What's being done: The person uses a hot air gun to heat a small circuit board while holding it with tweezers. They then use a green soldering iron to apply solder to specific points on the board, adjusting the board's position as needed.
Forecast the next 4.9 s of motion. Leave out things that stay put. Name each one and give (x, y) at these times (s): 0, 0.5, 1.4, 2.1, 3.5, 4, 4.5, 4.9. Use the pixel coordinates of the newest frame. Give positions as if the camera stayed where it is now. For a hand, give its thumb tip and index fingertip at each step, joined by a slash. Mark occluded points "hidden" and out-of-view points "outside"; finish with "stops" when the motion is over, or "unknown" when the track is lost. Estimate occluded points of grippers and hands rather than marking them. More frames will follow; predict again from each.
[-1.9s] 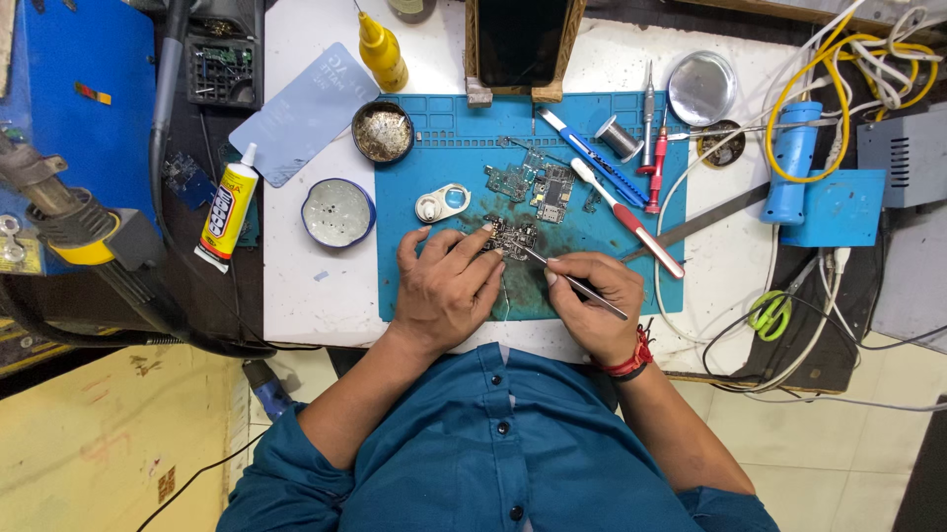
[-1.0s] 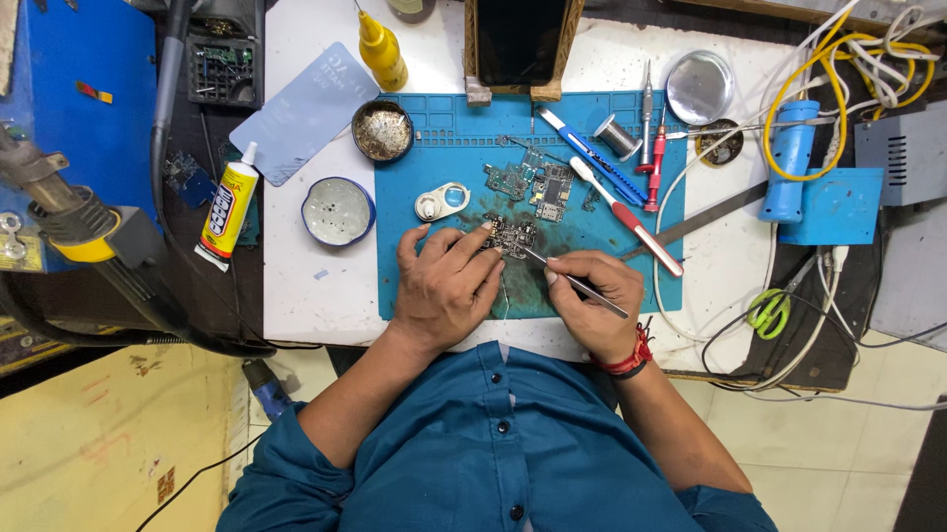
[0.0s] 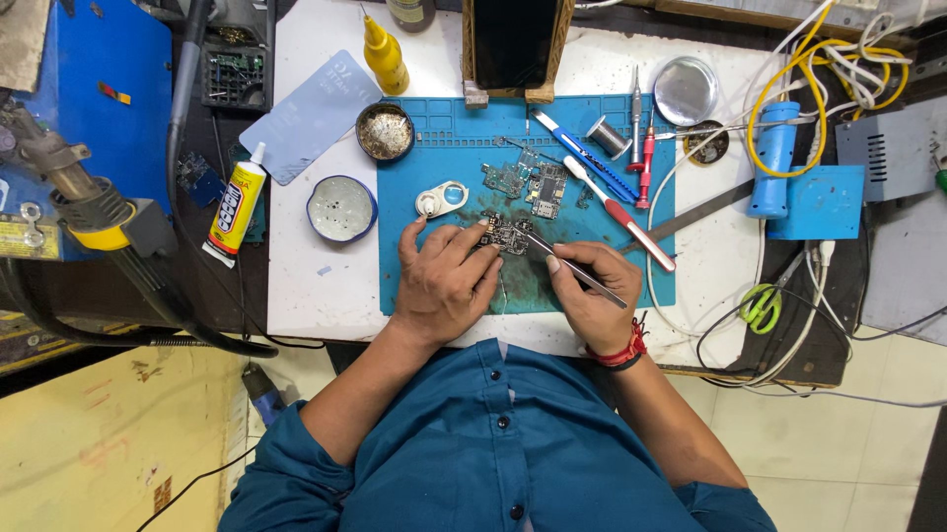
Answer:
black hot air gun with yellow collar: (105, 235) (105, 235) (103, 231) (393, 188) (370, 290) (474, 197) stops
metal tweezers: (576, 270) (575, 266) (576, 267) (493, 326) (600, 289) (578, 292) (574, 284) (572, 283)
left hand: (497, 264)/(494, 250) (495, 264)/(486, 250) (190, 300)/(177, 311) (358, 318)/(325, 300) (269, 338)/(272, 304) (442, 107)/(431, 122) (450, 119)/(441, 138) (461, 127)/(452, 147)
right hand: (555, 260)/(558, 248) (554, 258)/(562, 245) (559, 263)/(565, 244) (475, 345)/(477, 351) (590, 287)/(588, 250) (558, 286)/(563, 273) stops

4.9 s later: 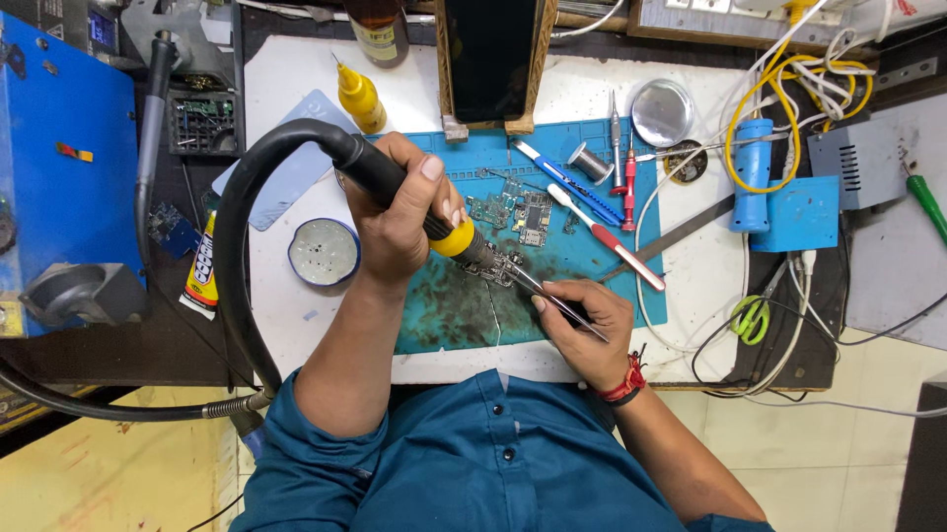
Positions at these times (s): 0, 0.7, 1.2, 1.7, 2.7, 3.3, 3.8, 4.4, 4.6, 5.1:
left hand: (435, 161)/(427, 183) (440, 165)/(429, 186) (455, 174)/(442, 191) (445, 169)/(431, 189) (449, 173)/(436, 191) stops

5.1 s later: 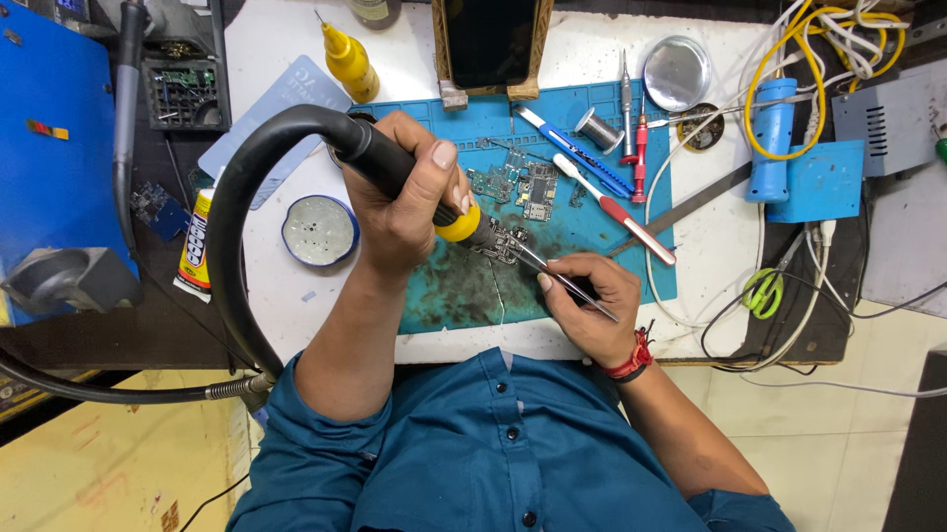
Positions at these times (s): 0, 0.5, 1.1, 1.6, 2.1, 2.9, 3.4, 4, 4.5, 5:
black hot air gun with yellow collar: (456, 220) (457, 218) (398, 341) outside (43, 278) (45, 295) stops
metal tweezers: (567, 282) (566, 283) (575, 272) (569, 278) (564, 277) (510, 345) (425, 284) (423, 274) (429, 277) (432, 277)
green soldering iron: (943, 149) (943, 149) (943, 149) (943, 149) (943, 149) (943, 149) (943, 149) (685, 282) (588, 279) (587, 292)
left hand: (446, 150)/(432, 169) (442, 144)/(430, 168) (239, 302)/(318, 303) outside (81, 370)/(137, 320) (497, 335)/(512, 320) (460, 287)/(453, 269) (466, 265)/(460, 260) stops
right hand: (547, 279)/(553, 265) (546, 280)/(552, 266) (557, 271)/(564, 258) (555, 278)/(560, 265) (548, 275)/(553, 262) (598, 329)/(612, 301) outside (695, 311)/(714, 307) (575, 276)/(582, 268) (555, 280)/(564, 274)

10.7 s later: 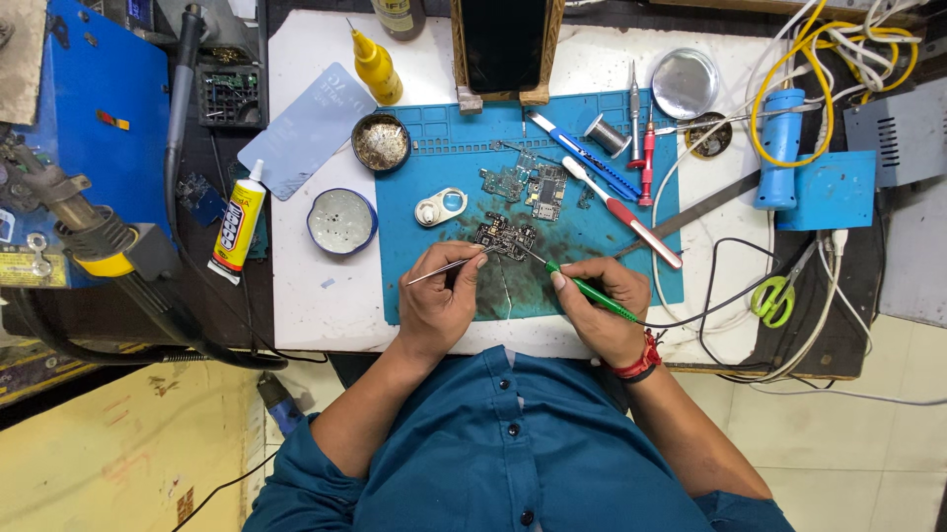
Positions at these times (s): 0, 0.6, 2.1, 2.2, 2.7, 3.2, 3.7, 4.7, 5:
metal tweezers: (445, 267) (445, 267) (420, 328) (416, 330) (431, 275) (439, 282) stops
small dark circuit board: (505, 236) (506, 236) (510, 271) (510, 271) (500, 259) (495, 251) stops
green soldering iron: (590, 291) (591, 290) (595, 318) (592, 313) (527, 276) (597, 296) stops
left hand: (483, 258)/(476, 252) (484, 257)/(477, 251) (443, 313)/(439, 284) (444, 312)/(438, 285) (461, 272)/(460, 255) (469, 274)/(467, 261) stops
right hand: (559, 278)/(564, 272) (560, 278)/(568, 273) (577, 304)/(570, 270) (573, 299)/(568, 269) (501, 291)/(512, 249) (568, 281)/(569, 271) stops

